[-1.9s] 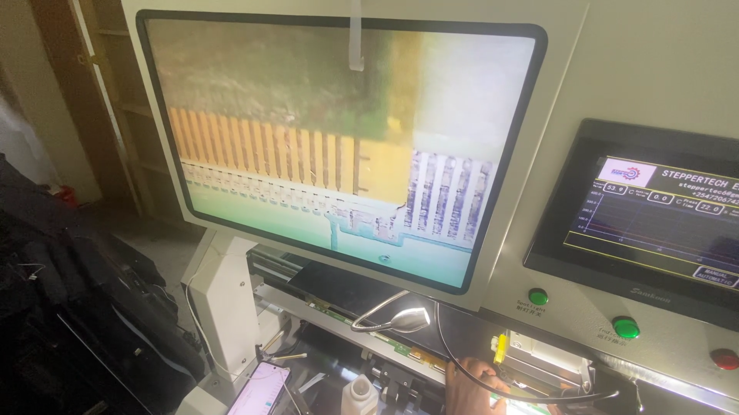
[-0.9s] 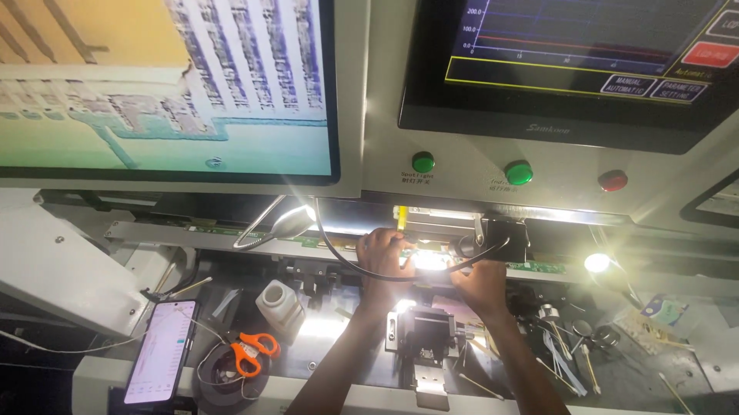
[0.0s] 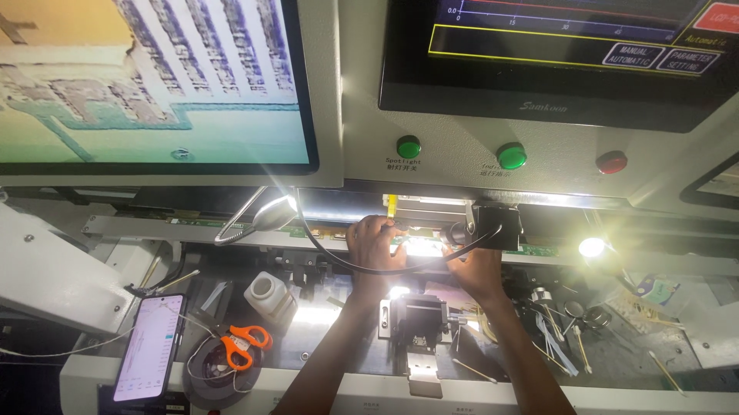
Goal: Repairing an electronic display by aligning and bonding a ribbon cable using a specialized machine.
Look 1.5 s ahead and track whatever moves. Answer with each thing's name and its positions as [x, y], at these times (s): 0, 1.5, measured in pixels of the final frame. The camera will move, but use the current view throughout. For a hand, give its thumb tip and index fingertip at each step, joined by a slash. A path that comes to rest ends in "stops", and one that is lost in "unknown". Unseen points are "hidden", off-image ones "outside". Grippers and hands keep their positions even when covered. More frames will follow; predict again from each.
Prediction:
right hand: [444, 252]/[455, 250] [437, 239]/[451, 239]

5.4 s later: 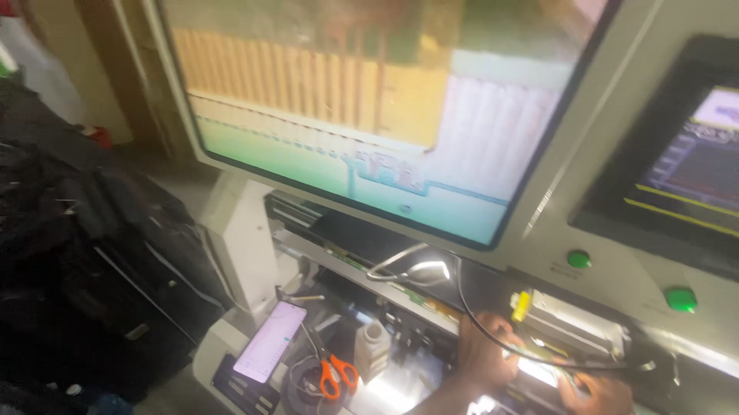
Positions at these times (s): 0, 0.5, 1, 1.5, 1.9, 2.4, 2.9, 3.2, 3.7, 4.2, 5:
right hand: [564, 379]/[576, 390] [562, 378]/[592, 370] [562, 403]/[580, 395] [564, 391]/[587, 380] [562, 381]/[579, 379] [561, 373]/[591, 376] [562, 373]/[590, 377] [562, 377]/[588, 376] [558, 381]/[583, 378] [554, 369]/[584, 367] [566, 364]/[592, 354]

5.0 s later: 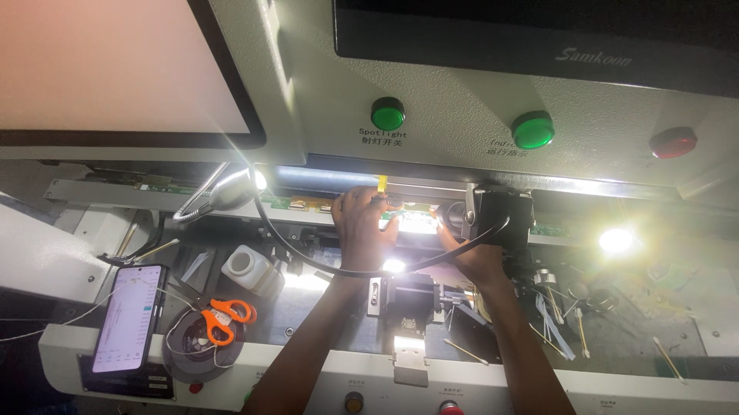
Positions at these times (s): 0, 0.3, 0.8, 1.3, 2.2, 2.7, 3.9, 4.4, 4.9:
right hand: [440, 208]/[461, 191] [441, 212]/[453, 200] [438, 221]/[458, 202] [431, 224]/[461, 215] [430, 221]/[462, 212] [432, 223]/[465, 199] [443, 230]/[442, 218] [439, 239]/[420, 225] [442, 239]/[424, 222]

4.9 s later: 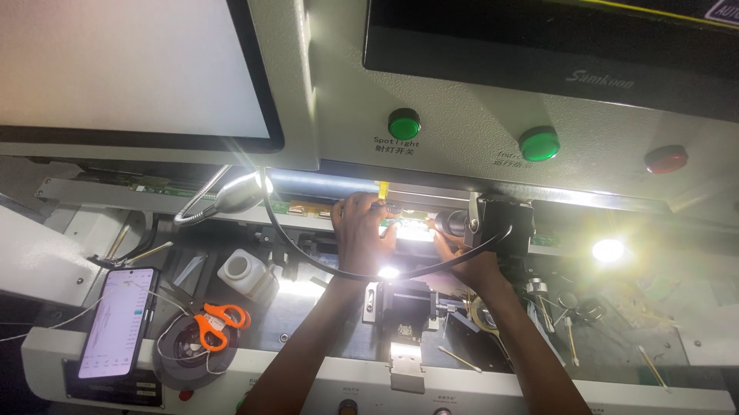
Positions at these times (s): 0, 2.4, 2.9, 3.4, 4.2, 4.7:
left hand: [391, 228]/[391, 219] [390, 230]/[384, 216] [385, 237]/[397, 222] [390, 233]/[393, 224] [389, 233]/[394, 221] [392, 236]/[416, 226]

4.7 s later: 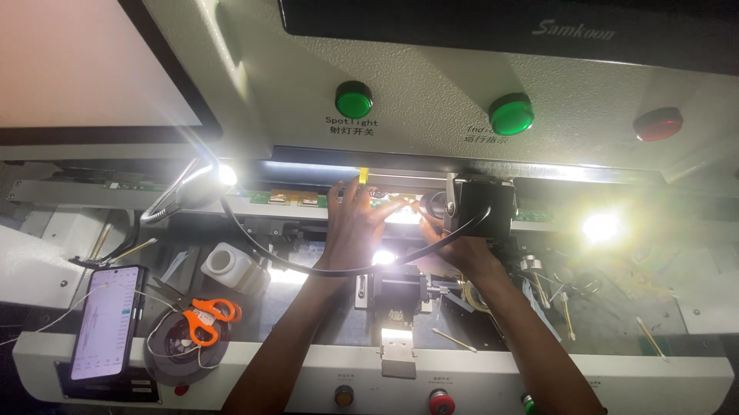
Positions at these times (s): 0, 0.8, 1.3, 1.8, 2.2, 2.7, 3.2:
left hand: [376, 217]/[399, 206] [376, 210]/[396, 203] [377, 210]/[395, 205] [377, 212]/[391, 206] [377, 211]/[380, 199] [378, 212]/[378, 208] [376, 212]/[373, 206]
right hand: [408, 219]/[415, 209] [424, 215]/[415, 206] [409, 215]/[415, 211] [414, 214]/[420, 215] [414, 210]/[420, 211] [430, 217]/[420, 211] [449, 218]/[432, 218]

